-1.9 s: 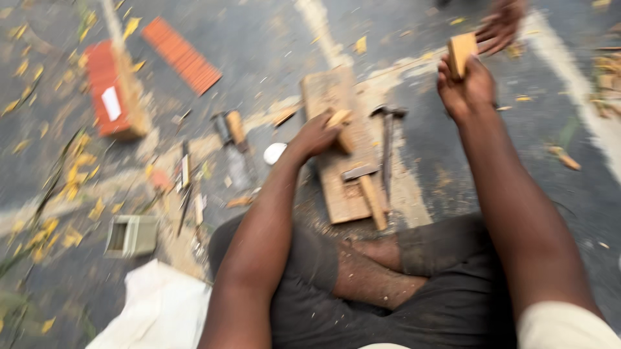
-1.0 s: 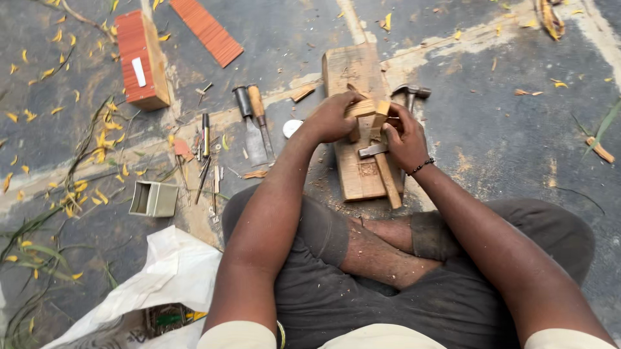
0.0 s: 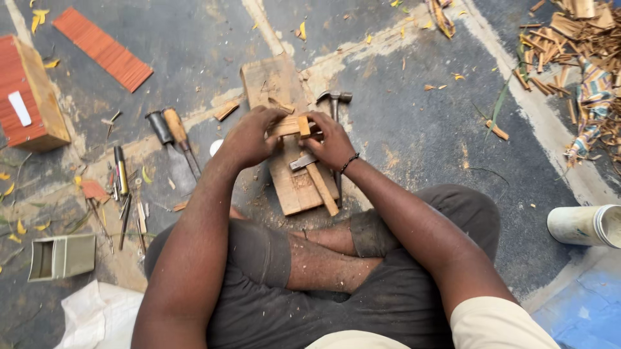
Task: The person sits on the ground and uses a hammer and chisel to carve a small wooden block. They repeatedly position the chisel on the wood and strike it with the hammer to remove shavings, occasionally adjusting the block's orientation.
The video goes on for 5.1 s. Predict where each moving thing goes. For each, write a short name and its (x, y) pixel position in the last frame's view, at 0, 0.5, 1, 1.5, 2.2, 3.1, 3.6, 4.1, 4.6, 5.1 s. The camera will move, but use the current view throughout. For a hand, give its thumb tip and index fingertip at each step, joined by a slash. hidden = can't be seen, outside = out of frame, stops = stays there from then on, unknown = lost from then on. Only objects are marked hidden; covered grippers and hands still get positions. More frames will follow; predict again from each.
L-shaped joined wooden piece: (285, 127) (289, 128) (293, 127) (292, 127) (294, 127) (292, 130) (293, 115) (295, 117) (296, 117) (294, 123)
small wooden block: (304, 127) (298, 140) (298, 141) (296, 141) hidden hidden (294, 138) stops
left hand: (273, 138)/(282, 113) (278, 142)/(287, 118) (279, 137)/(287, 118) (281, 142)/(287, 116) (280, 134)/(289, 116) (290, 129)/(285, 117) (286, 133)/(282, 128) (288, 136)/(284, 127) (288, 136)/(286, 130) (290, 137)/(288, 124)
right hand: (300, 141)/(302, 114) (301, 142)/(301, 115) (301, 142)/(300, 116) (300, 144)/(300, 118) (297, 137)/(295, 114) (305, 128)/(304, 124) (304, 130)/(303, 128) (306, 133)/(302, 130) (309, 133)/(304, 130) (305, 137)/(300, 133)

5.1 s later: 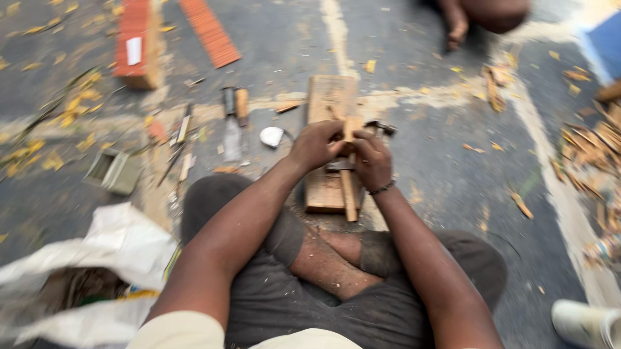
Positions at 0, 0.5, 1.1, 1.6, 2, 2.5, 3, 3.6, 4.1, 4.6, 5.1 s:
L-shaped joined wooden piece: (350, 130) (344, 133) (338, 130) (333, 129) (347, 126) (348, 123) (345, 124) stops
small wooden block: (347, 146) (342, 146) (333, 142) (324, 142) (342, 143) stops
wooden-handled hammer: (346, 188) (346, 188) (346, 188) (346, 188) (346, 188) (346, 188) (346, 188) (346, 188) (346, 188) (342, 173) (368, 126)
small nail: hidden hidden hidden hidden (301, 96) (332, 125) stops
left hand: (342, 141)/(345, 129) (207, 111)/(206, 108) (179, 131)/(180, 132) (179, 122)/(175, 119) (293, 101)/(295, 98) (336, 129)/(339, 127) (336, 130)/(340, 127) (336, 129)/(340, 126) (336, 130)/(339, 128) (333, 129)/(337, 126) (335, 130)/(335, 118)
right hand: (356, 145)/(353, 141) (354, 142)/(354, 141) (347, 144)/(347, 142) (340, 149)/(338, 142) (353, 146)/(350, 140) (354, 145)/(349, 137) (352, 144)/(348, 137) (351, 146)/(348, 136) (356, 154)/(360, 141) (343, 193)/(348, 188) (370, 154)/(378, 139)

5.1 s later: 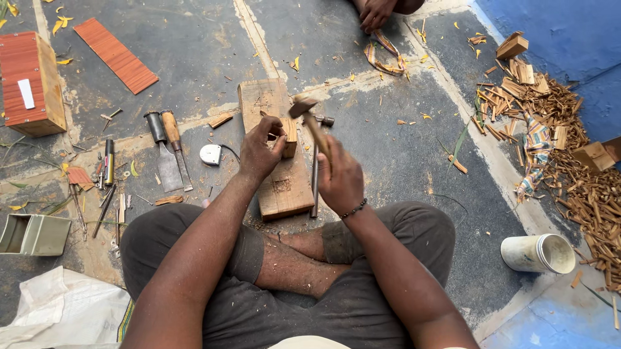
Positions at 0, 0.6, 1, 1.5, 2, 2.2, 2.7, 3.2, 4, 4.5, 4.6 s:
L-shaped joined wooden piece: (288, 131) (289, 129) (287, 135) (287, 131) (287, 130) (287, 129) (290, 133) (292, 129) (273, 104) (280, 112) (286, 121)
wooden-handled hammer: (313, 128) (308, 128) (302, 136) (318, 157) (317, 163) (313, 167) stops
left hand: (282, 136)/(279, 125) (282, 134)/(277, 121) (281, 135)/(276, 121) (279, 138)/(284, 127) (280, 148)/(282, 130) (280, 146)/(280, 130) (283, 147)/(286, 133) (288, 144)/(279, 100) (249, 102)/(253, 96) (274, 128)/(266, 97) (282, 137)/(277, 103)
right hand: (322, 154)/(326, 139) (316, 156)/(319, 138) (311, 161)/(315, 143) (328, 165)/(325, 162) (329, 171)/(327, 170) (324, 174)/(324, 172) (326, 178)/(328, 175) stops

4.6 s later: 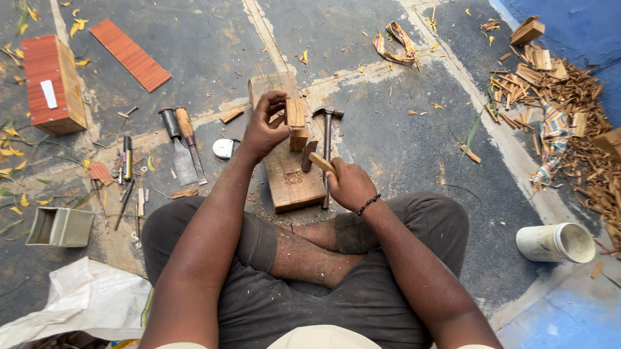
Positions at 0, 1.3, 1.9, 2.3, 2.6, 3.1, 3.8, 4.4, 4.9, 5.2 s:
L-shaped joined wooden piece: (294, 113) (301, 124) (300, 124) (298, 123) (299, 124) (298, 126) (294, 143) (286, 143) (282, 138) (284, 136)
small wooden block: (299, 140) (299, 140) (299, 140) (299, 140) (299, 140) (299, 140) (293, 152) (294, 136) (287, 148) (288, 148)
wooden-handled hammer: (320, 162) (322, 164) (321, 164) (320, 166) (320, 166) (315, 176) (322, 192) stops
left hand: (289, 129)/(285, 95) (295, 139)/(295, 120) (295, 140)/(293, 112) (295, 140)/(292, 113) (294, 142)/(294, 127) (290, 141)/(294, 128) (284, 150)/(290, 137) (280, 145)/(284, 134) (278, 149)/(284, 135) (281, 151)/(285, 134)
right hand: (330, 174)/(334, 169) (325, 178)/(326, 175) (323, 178)/(325, 175) (321, 179)/(325, 176) (320, 182)/(326, 177) (311, 159)/(326, 146) (299, 154)/(302, 133) (292, 149)/(292, 125) (287, 149)/(288, 126) (287, 150)/(287, 126)

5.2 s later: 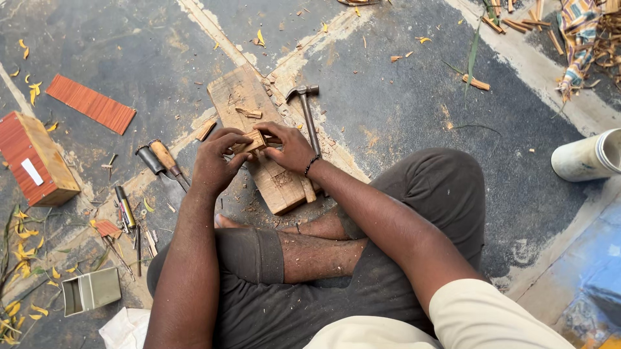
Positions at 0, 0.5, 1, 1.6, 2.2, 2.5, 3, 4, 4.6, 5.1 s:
wooden-handled hammer: (307, 186) (307, 186) (307, 186) (307, 186) (300, 157) (289, 133) (274, 142) (274, 142) (302, 146) (299, 155)
left hand: (252, 158)/(250, 139) (252, 157)/(251, 140) (254, 156)/(253, 140) (250, 153)/(251, 140) (250, 152)/(249, 140) (249, 153)/(247, 142) (249, 151)/(247, 143) (247, 150)/(247, 144) (247, 144)/(245, 132) (249, 139)/(244, 131)
right hand: (264, 151)/(253, 127) (264, 151)/(253, 127) (265, 151)/(254, 127) (270, 148)/(269, 117) (306, 170)/(315, 165) (307, 147)/(310, 141) (294, 154)/(294, 143) (293, 150)/(292, 136) (302, 155)/(310, 162) (298, 161)/(311, 152)

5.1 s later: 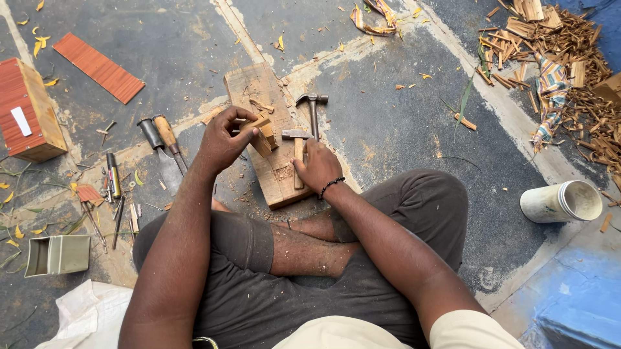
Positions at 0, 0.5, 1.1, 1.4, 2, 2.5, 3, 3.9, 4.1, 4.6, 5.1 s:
L-shaped joined wooden piece: (257, 129) (271, 140) (294, 144) (307, 154) (246, 124) (216, 109) (223, 110) (258, 125) stops
small wooden block: (269, 137) (269, 137) (269, 137) (269, 137) (269, 137) (269, 137) (246, 128) (260, 138) (259, 138) (263, 137) (265, 137)
wooden-handled hammer: (298, 155) (287, 172) stops
left hand: (256, 129)/(251, 120) (272, 148)/(269, 138) (289, 157)/(288, 151) (300, 162)/(299, 155) (244, 130)/(243, 120) (214, 107)/(207, 98) (224, 113)/(217, 104) (247, 137)/(252, 126) (246, 134)/(250, 123) (251, 136)/(253, 124) (254, 137)/(256, 126)
right hand: (295, 162)/(309, 156) (290, 144)/(290, 134) (305, 139)/(310, 146) (325, 121)/(324, 129) (287, 143)/(288, 147) (281, 141)/(275, 142) (243, 138)/(269, 129) (272, 138)/(268, 116) stops

